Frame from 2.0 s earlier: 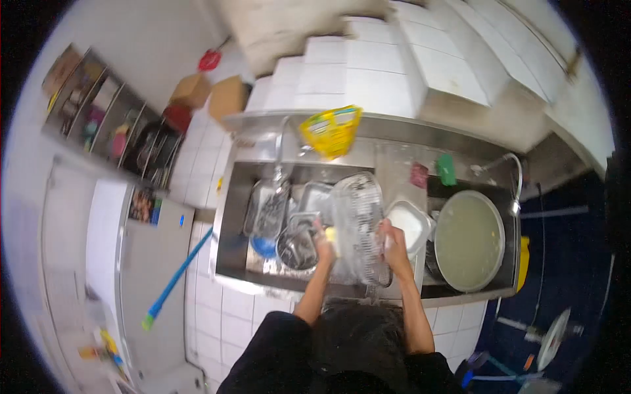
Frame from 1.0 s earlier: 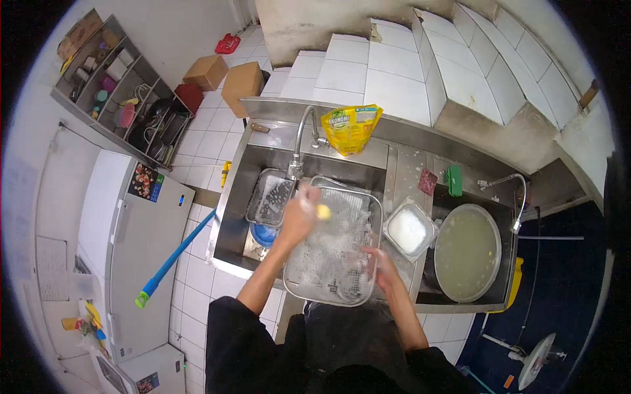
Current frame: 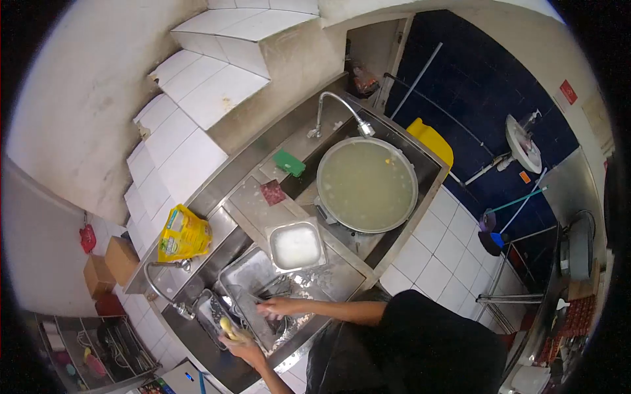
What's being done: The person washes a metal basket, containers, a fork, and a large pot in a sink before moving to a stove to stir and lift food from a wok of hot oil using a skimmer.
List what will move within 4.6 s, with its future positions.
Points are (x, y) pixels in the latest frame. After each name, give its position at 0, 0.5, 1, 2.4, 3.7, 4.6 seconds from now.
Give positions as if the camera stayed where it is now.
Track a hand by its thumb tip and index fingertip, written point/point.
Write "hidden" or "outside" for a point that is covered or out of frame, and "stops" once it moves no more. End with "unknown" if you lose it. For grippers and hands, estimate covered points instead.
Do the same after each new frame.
wire mesh basket: (252, 313) (253, 275) stops
yellow sponge: (228, 328) (289, 253) hidden (321, 200) (248, 308) (303, 247)
square steel soap container: (296, 246) (291, 252) (279, 281) (293, 247) (293, 247) (296, 253)
small clear round container: hidden hidden hidden (342, 211) (259, 302) hidden
left hand: (238, 325)/(229, 324) (302, 254)/(292, 247) (294, 280)/(275, 274) (320, 202)/(311, 205) (245, 305)/(243, 310) (304, 251)/(294, 247)
right hand: (264, 305)/(262, 304) (376, 198)/(379, 195) (336, 202)/(333, 197) (352, 176)/(340, 180) (272, 304)/(265, 293) (380, 230)/(381, 229)

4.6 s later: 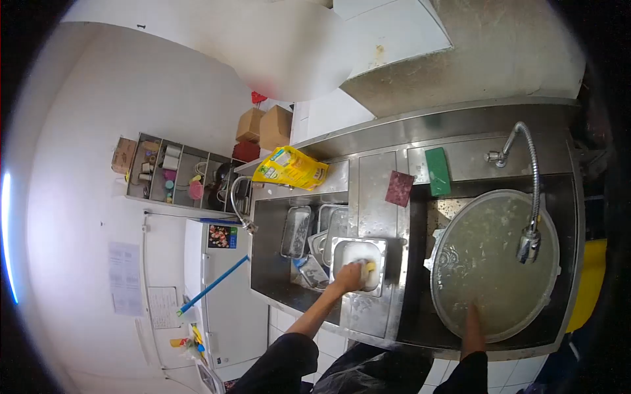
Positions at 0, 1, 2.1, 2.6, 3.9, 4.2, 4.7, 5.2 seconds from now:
yellow sponge: (369, 267) (378, 171) (320, 245) (265, 255) (269, 277) (263, 273) (287, 285) (325, 231)
square steel soap container: (358, 266) (372, 176) (369, 163) stops
red-handled metal tongs: hidden (484, 290) (356, 253) (312, 254) (318, 281) (316, 283) (311, 291) (329, 247)
left hand: (365, 271)/(363, 259) (387, 174)/(381, 170) (324, 246)/(336, 249) (260, 254)/(272, 253) (270, 273)/(272, 275) (266, 272)/(266, 268) (286, 276)/(285, 272) (320, 216)/(320, 218)
right hand: (470, 308)/(474, 307) (482, 288)/(487, 282) (316, 245)/(336, 228) (276, 272)/(281, 274) (277, 304)/(285, 298) (288, 317)/(289, 302) (303, 323)/(300, 308) (399, 293)/(402, 286)

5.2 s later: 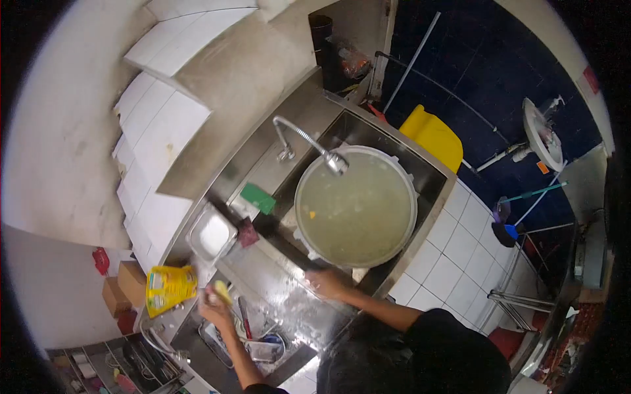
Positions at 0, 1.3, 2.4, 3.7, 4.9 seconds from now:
yellow sponge: (222, 292) hidden (230, 239) (229, 350) (237, 266)
black-handled fork: hidden hidden (372, 237) (258, 339) hidden
left hand: (209, 284)/(212, 288) (220, 251)/(215, 247) (229, 238)/(219, 235) (226, 355)/(226, 351) (233, 261)/(232, 264)
right hand: (310, 283)/(306, 278) (360, 252)/(356, 246) (341, 210)/(341, 211) (251, 363)/(262, 364) (360, 196)/(365, 190)

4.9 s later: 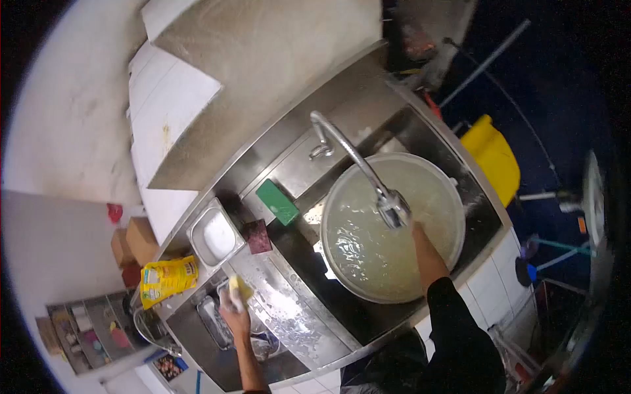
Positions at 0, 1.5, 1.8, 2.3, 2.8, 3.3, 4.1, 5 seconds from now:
yellow sponge: (239, 291) (220, 235) stops
left hand: (234, 289)/(234, 287) (170, 287)/(173, 283) (166, 297)/(172, 292) (188, 337)/(192, 332) (183, 345)/(189, 340) (163, 358)/(161, 349) (176, 357)/(178, 347) (168, 363)/(171, 355)
right hand: (401, 213)/(408, 206) (349, 312)/(349, 304) (304, 337)/(304, 330) (270, 375)/(270, 370) (273, 386)/(273, 382) (233, 373)/(232, 369) (193, 328)/(188, 333) (223, 339)/(213, 340)

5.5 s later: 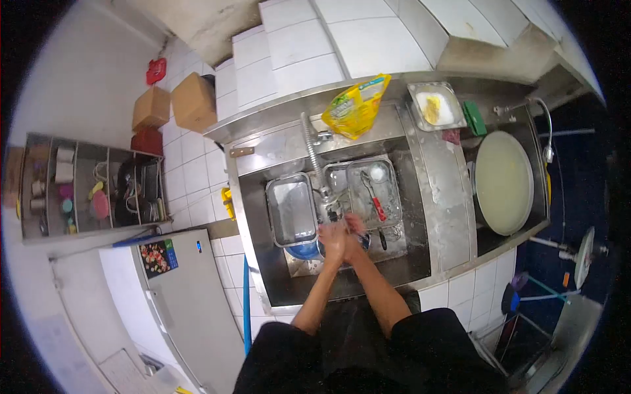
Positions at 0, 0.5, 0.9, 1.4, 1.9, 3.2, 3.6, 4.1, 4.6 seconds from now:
rectangular steel pan: (292, 209) (292, 209) (308, 235) (333, 241) (364, 243) (325, 234) (320, 228) stops
large aluminium pot: (503, 182) (503, 182) (503, 182) (503, 182) (503, 182) (503, 182) (503, 182) (489, 181) (484, 181)
left hand: (338, 222)/(338, 222) (311, 239)/(308, 232) (298, 236)/(297, 235) (277, 248)/(290, 244) (390, 252)/(383, 238) (339, 250)/(332, 246) (308, 228)/(308, 218) (416, 244)/(406, 248) (467, 252)/(461, 249)
right hand: (334, 224)/(324, 223) (340, 226)/(332, 225) (361, 239)/(355, 241) (383, 212)/(376, 216) (416, 232)/(404, 236) (468, 226)/(466, 216) (527, 220)/(528, 215) (529, 187)/(530, 186) (523, 190)/(520, 189)

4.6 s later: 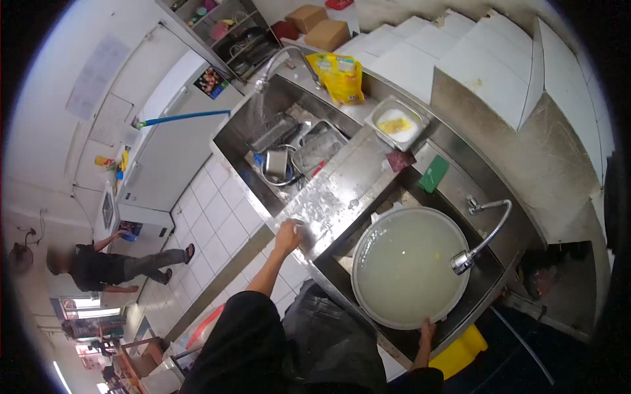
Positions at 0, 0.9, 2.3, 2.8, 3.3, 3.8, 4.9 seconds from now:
large aluminium pot: (411, 267) (406, 262) (419, 280) (428, 298) (447, 322) (425, 331) (311, 201)
left hand: (300, 227)/(300, 221) (366, 312)/(379, 302) (405, 289)/(406, 276) (444, 298)/(435, 281) (450, 325)/(437, 307) (427, 335)/(413, 313) (218, 219)/(215, 209)
right hand: (427, 315)/(429, 314) (405, 315)/(404, 322) (432, 316)/(427, 309) (449, 354)/(438, 355) outside/(445, 393) outside/(425, 392) (289, 274)/(293, 268)

